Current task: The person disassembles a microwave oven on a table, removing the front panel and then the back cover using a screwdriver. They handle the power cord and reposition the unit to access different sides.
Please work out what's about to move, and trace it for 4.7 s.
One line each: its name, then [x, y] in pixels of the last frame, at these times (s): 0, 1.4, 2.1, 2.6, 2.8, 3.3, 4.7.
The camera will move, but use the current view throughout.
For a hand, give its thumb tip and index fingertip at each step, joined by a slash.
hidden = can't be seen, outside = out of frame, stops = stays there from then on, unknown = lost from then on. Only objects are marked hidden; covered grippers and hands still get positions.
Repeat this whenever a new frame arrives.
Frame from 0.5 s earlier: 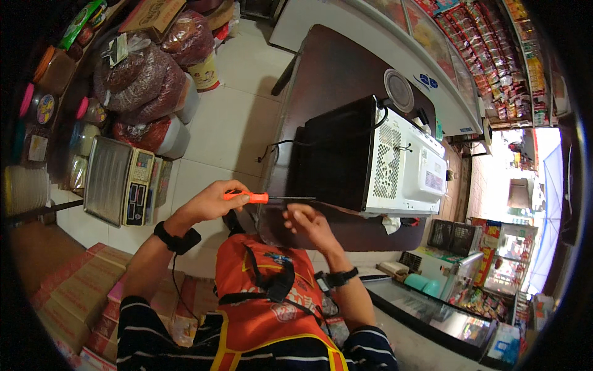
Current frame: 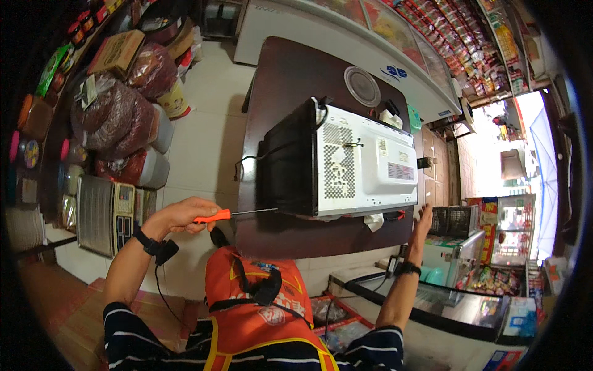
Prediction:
orange-handled screwdriver: [225, 214] [202, 234] [315, 258] [399, 234] [390, 230] [379, 228] [431, 219]
left hand: [216, 210]/[222, 218] [203, 242]/[202, 231] [315, 269]/[313, 254] [389, 254]/[380, 226] [378, 242]/[367, 218] [359, 245]/[359, 229] [424, 226]/[437, 212]
right hand: [430, 206]/[426, 202] [414, 200]/[409, 198] [380, 197]/[380, 196] [404, 208]/[403, 206] [390, 208]/[388, 204] [379, 212]/[378, 205] [350, 207]/[355, 192]

